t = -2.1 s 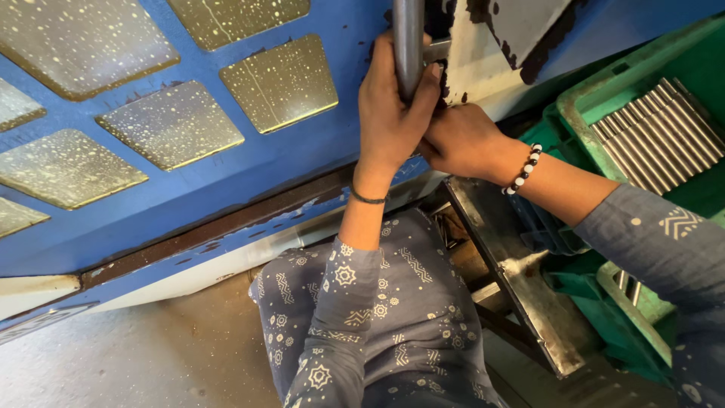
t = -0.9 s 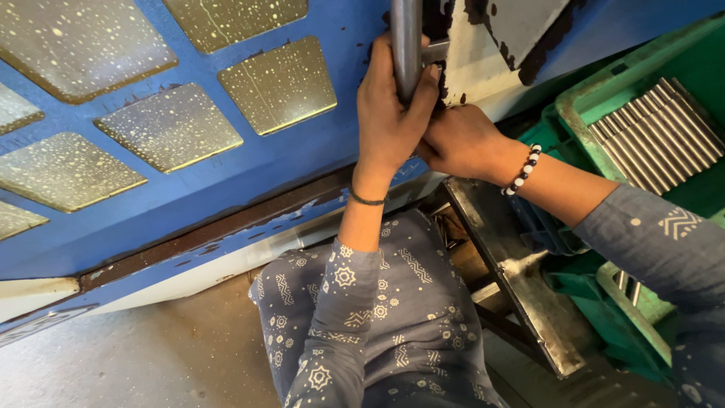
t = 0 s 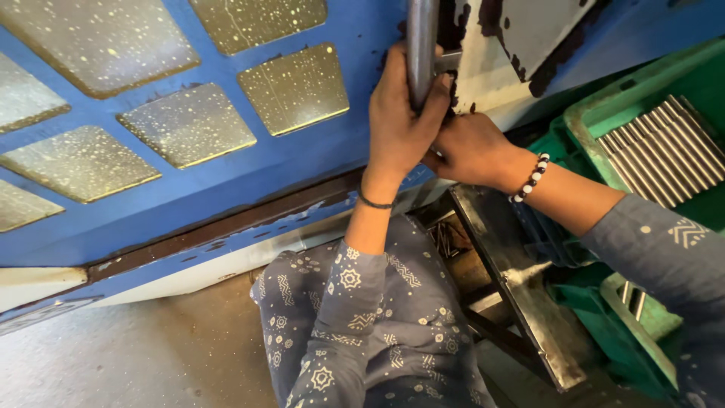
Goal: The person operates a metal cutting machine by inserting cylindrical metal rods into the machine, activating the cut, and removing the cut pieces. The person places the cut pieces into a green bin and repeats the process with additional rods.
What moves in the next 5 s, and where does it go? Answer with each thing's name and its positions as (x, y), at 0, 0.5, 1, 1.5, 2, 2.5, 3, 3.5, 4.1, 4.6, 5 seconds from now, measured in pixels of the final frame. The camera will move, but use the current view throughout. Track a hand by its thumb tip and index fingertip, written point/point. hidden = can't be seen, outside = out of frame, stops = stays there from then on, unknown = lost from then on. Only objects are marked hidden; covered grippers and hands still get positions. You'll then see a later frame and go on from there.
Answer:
blue sliding machine door with windows: (215, 108) (215, 101) (215, 85) (194, 86) stops
left hand: (447, 78)/(428, 47) (442, 79)/(425, 54) (443, 86)/(426, 59) stops

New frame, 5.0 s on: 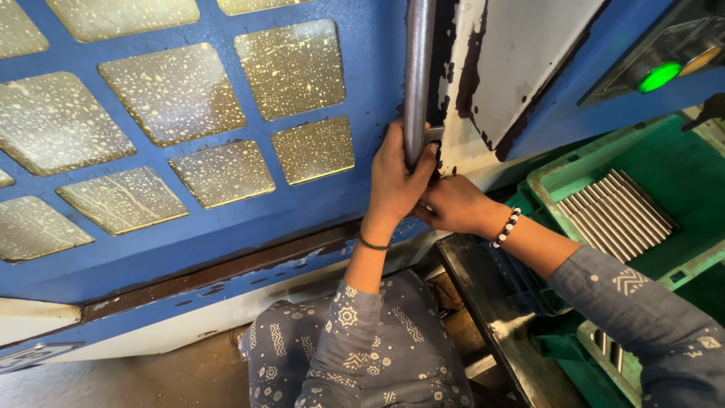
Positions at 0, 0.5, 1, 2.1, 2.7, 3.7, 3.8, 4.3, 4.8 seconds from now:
blue sliding machine door with windows: (222, 131) (223, 131) (223, 133) (241, 181) (250, 186) (225, 188) (223, 188) (225, 182) (170, 180)
cylindrical steel rod: hidden hidden hidden (415, 212) (415, 219) (422, 236) (419, 237) (416, 224) (416, 227)
left hand: (434, 146)/(420, 126) (433, 147)/(419, 125) (433, 148)/(419, 126) (433, 139)/(415, 109) (439, 139)/(421, 111) (387, 152)/(368, 124) (382, 151)/(368, 125) (385, 157)/(371, 134) (319, 181)/(307, 165)
right hand: (415, 214)/(420, 203) (417, 214)/(419, 203) (419, 214)/(423, 207) (446, 222)/(422, 196) (443, 226)/(432, 209) (429, 252)/(424, 241) (427, 254)/(425, 243) (426, 239)/(407, 219) (419, 238)/(393, 202)

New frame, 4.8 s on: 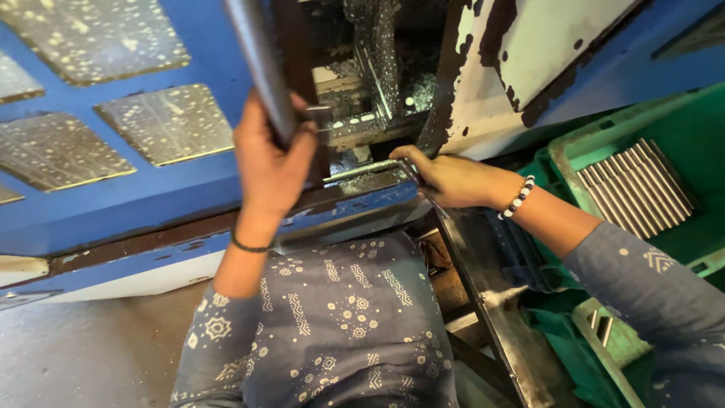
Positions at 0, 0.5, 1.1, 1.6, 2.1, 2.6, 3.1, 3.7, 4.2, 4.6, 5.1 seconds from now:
blue sliding machine door with windows: (136, 113) outside outside outside outside outside outside outside (28, 176) (46, 134) (166, 62)
cylindrical steel rod: (415, 177) (430, 201) (313, 123) (255, 92) (208, 67) (205, 87) (143, 45) (124, 62) (124, 62) hidden hidden
machined steel rod: hidden hidden (37, 78) (88, 58) (121, 52) (115, 55) (104, 79) (162, 119) outside hidden (543, 203)
left hand: (307, 123)/(292, 102) (125, 170)/(117, 164) (46, 199)/(14, 188) (39, 202)/(14, 190) (42, 198)/(20, 185) (53, 202)/(29, 187) (45, 200)/(17, 188) (42, 182)/(10, 170) (71, 192)/(43, 167) (168, 172)/(141, 142) (363, 116)/(321, 77)
right hand: (421, 192)/(394, 153) (410, 198)/(392, 179) (283, 116)/(298, 131) (130, 42)/(139, 58) (215, 9)/(189, 34) (149, 29)/(165, 65) (136, 90)/(149, 45) (238, 106)/(253, 117) (644, 147)/(673, 81) (722, 107)/outside (475, 195)/(483, 183)

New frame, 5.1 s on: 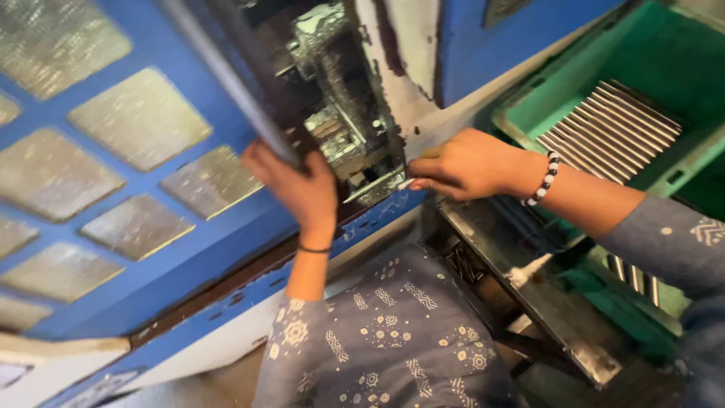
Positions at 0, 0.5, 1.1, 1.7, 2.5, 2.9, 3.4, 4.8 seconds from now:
blue sliding machine door with windows: (130, 170) (182, 179) (255, 209) stops
machined steel rod: (408, 184) (400, 177) (395, 184) (384, 203) (397, 196) (396, 190) stops
slotted metal gauge block: hidden hidden (407, 202) (387, 209) (384, 203) (382, 199) (388, 200) (394, 197)
left hand: (309, 158)/(262, 139) (349, 123)/(303, 104) (407, 197)/(406, 184) (402, 184)/(414, 178) (453, 208)/(425, 162) (452, 204)/(421, 162) (453, 208)/(424, 165) (447, 207)/(414, 166)
right hand: (418, 193)/(425, 180) (418, 187)/(430, 180) (436, 176)/(434, 172) (442, 187)/(435, 185) (445, 173)/(430, 176) (448, 169)/(437, 177) (441, 181)/(429, 175) (442, 185)/(432, 173)

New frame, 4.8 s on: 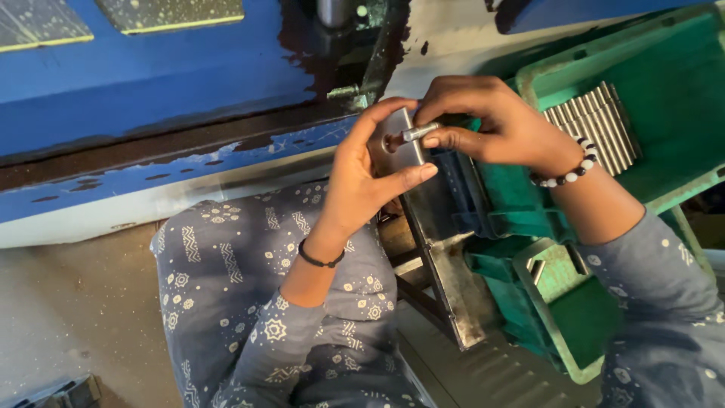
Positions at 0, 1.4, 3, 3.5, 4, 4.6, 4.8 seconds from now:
blue sliding machine door with windows: (170, 68) outside (213, 32) hidden hidden outside outside
slotted metal gauge block: (400, 142) outside hidden hidden hidden hidden hidden
left hand: (430, 174)/(412, 107) outside outside unknown
right hand: (435, 145)/(427, 125) (539, 135)/(540, 132) (544, 227)/(553, 235) (516, 239)/(524, 227) (511, 263)/(515, 254) (594, 236)/(597, 224) (589, 194)/(585, 175)

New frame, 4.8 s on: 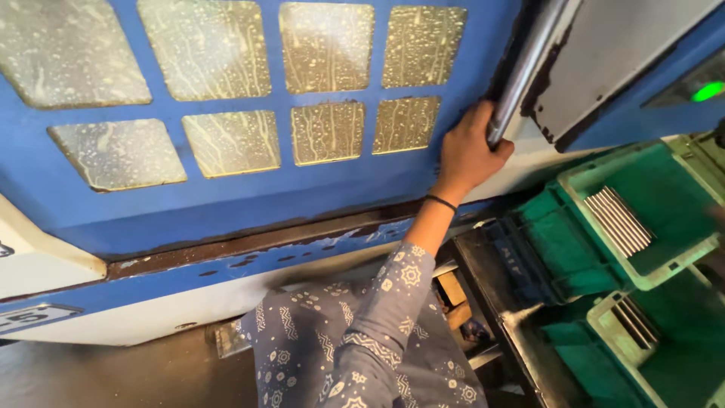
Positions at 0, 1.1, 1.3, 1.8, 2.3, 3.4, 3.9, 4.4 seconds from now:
cylindrical steel rod: hidden (459, 261) (458, 264) (457, 276) (457, 287) (470, 220) (469, 207) (471, 200)
left hand: (509, 141)/(493, 107) (503, 141)/(480, 101) (504, 136)/(482, 106) (508, 135)/(490, 102) (508, 138)/(489, 101) (499, 146)/(484, 111) (501, 144)/(486, 110) (502, 144)/(486, 104)
right hand: (676, 238)/(665, 226) (456, 277)/(443, 273) (456, 277)/(456, 269) (466, 294)/(459, 289) (469, 293)/(449, 283) (458, 229)/(446, 214) (453, 212)/(450, 201) (454, 206)/(453, 195)

